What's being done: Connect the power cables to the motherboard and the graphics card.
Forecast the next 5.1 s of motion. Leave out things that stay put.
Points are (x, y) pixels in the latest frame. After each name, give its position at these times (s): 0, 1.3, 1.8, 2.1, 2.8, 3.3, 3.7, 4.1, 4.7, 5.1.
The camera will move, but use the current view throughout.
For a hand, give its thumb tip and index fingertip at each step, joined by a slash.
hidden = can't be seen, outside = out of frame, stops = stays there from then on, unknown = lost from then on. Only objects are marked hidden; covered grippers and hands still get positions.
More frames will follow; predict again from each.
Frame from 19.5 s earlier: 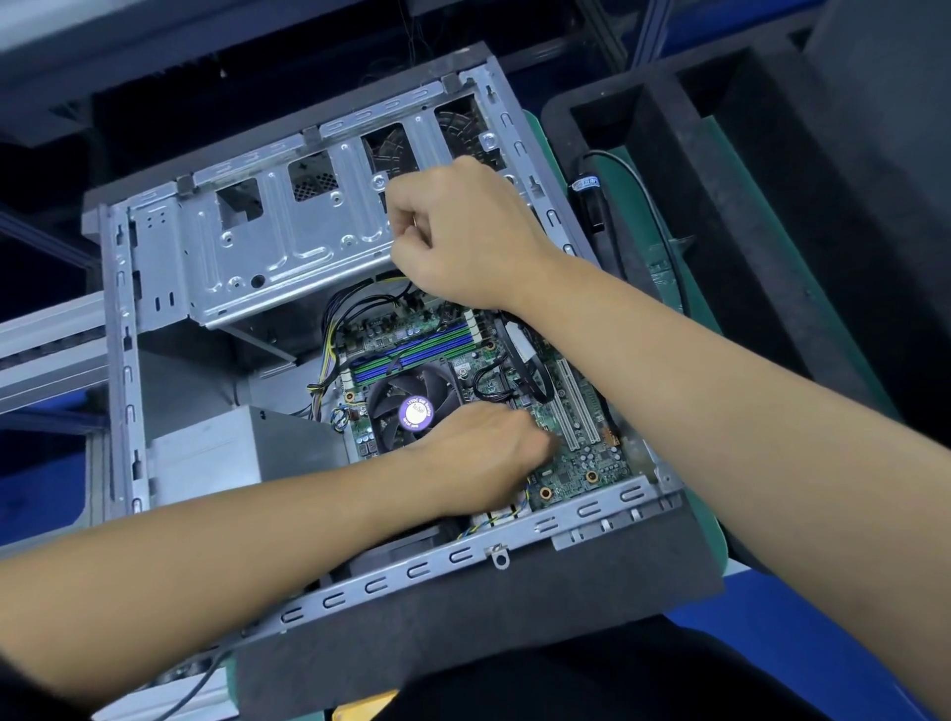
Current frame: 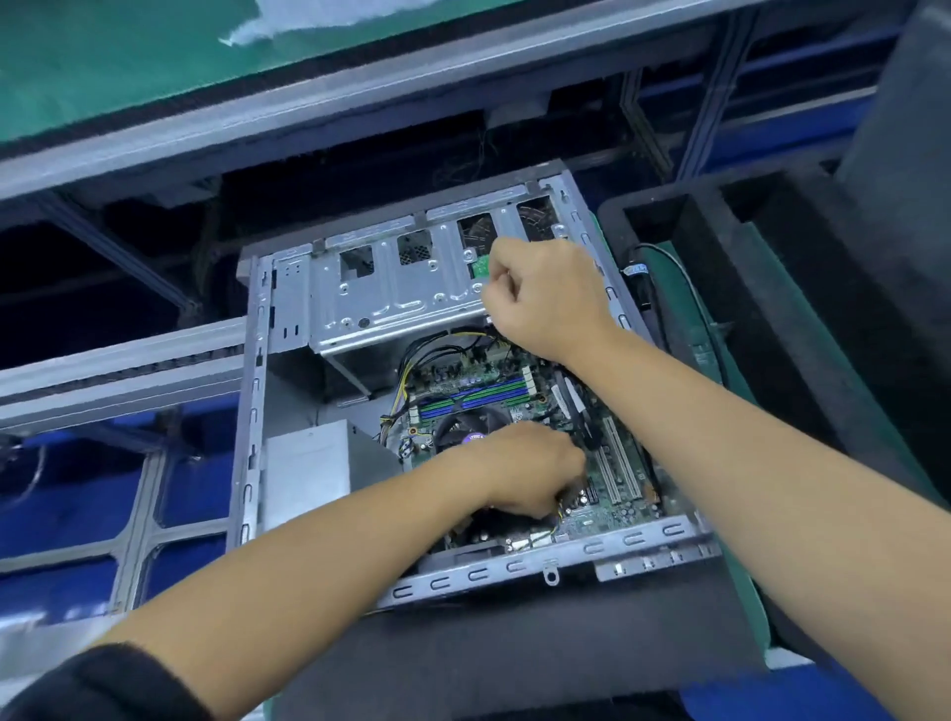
left hand: (541, 492)/(554, 492) (492, 386)/(502, 400) (465, 365)/(468, 435) (446, 403)/(457, 408) (459, 409)/(482, 405) (254, 363)/(273, 365) (256, 460)/(257, 472) (284, 453)/(293, 456) (300, 436)/(302, 441) (290, 447)/(290, 454)
right hand: (503, 277)/(504, 287) (526, 420)/(526, 431) (524, 413)/(528, 422) (526, 409)/(515, 408) (527, 403)/(522, 410) (305, 429)/(297, 432) (194, 444)/(196, 442) (210, 449)/(214, 450) (208, 451)/(216, 448) (209, 453)/(220, 445)

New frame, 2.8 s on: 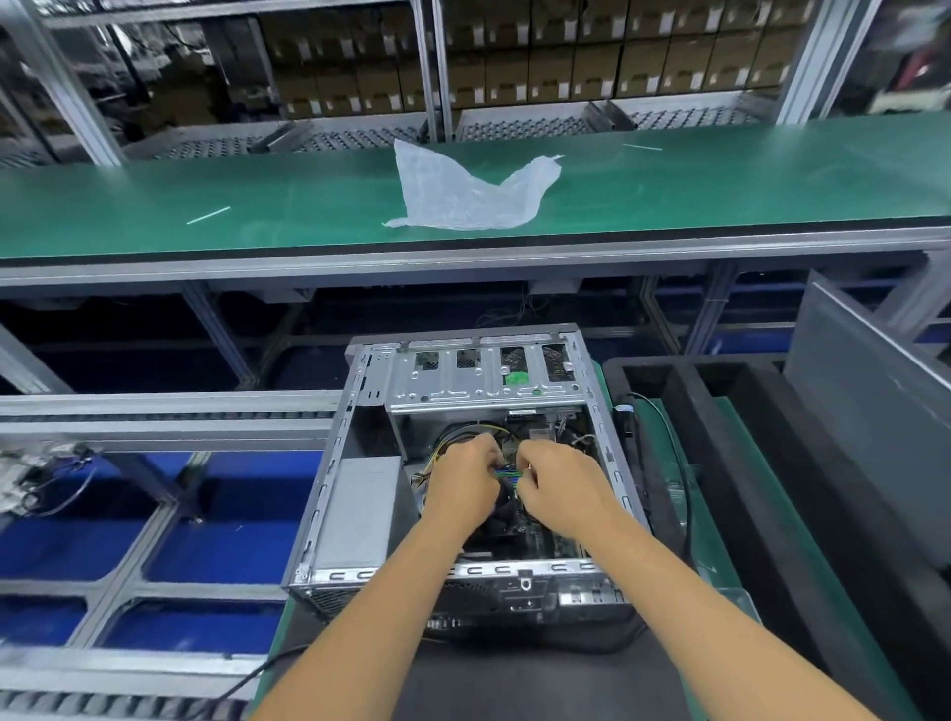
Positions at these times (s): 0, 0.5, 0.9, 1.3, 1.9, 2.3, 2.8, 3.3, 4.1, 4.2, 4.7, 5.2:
thin white cable tie: hidden hidden hidden hidden hidden hidden hidden (414, 359) (558, 434) hidden hidden hidden
left hand: (479, 467)/(496, 466) (363, 401)/(374, 405) (318, 484)/(320, 490) (332, 490)/(336, 497) (346, 481)/(345, 487) (339, 485)/(339, 490) (329, 486)/(328, 495) (402, 330)/(418, 323) (542, 462)/(560, 454) (538, 466)/(551, 462) (551, 460)/(581, 441) (542, 443)/(535, 460)
right hand: (527, 469)/(523, 472) (385, 446)/(380, 446) (307, 446)/(305, 446) (310, 454)/(311, 457) (307, 456)/(312, 456) (309, 457)/(315, 455) (308, 460)/(317, 460) (397, 384)/(393, 372) (577, 441)/(581, 440) (566, 461)/(565, 454) (562, 468)/(559, 451) (562, 465)/(567, 446)

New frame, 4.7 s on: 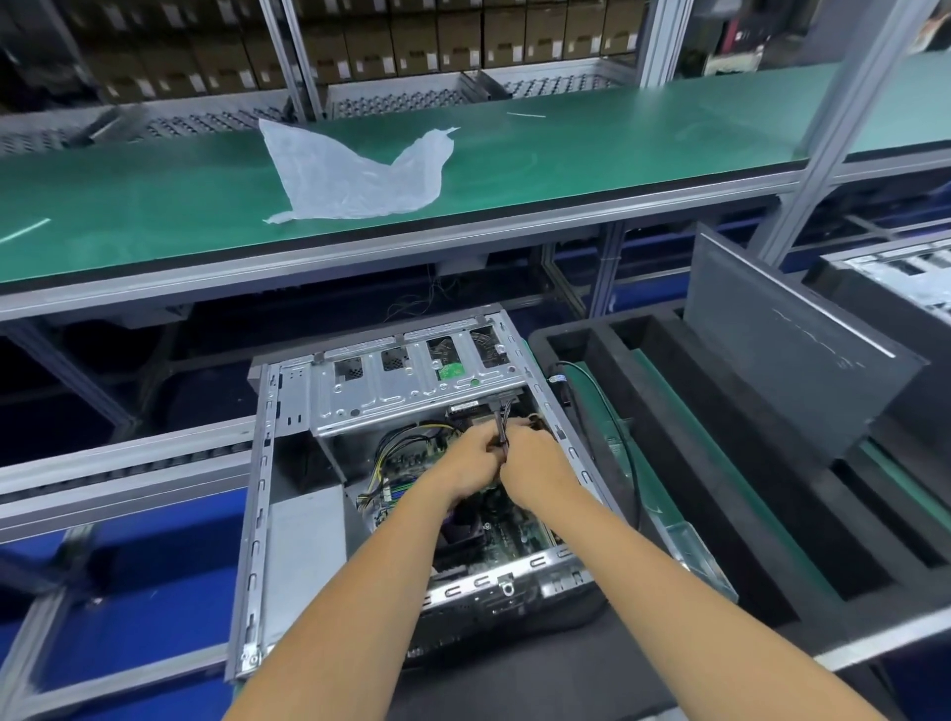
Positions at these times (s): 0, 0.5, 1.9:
left hand: (504, 450)/(529, 423) (493, 434)/(489, 454) (504, 411)/(514, 416)
right hand: (517, 455)/(509, 437) (517, 453)/(519, 434) (521, 403)/(508, 399)

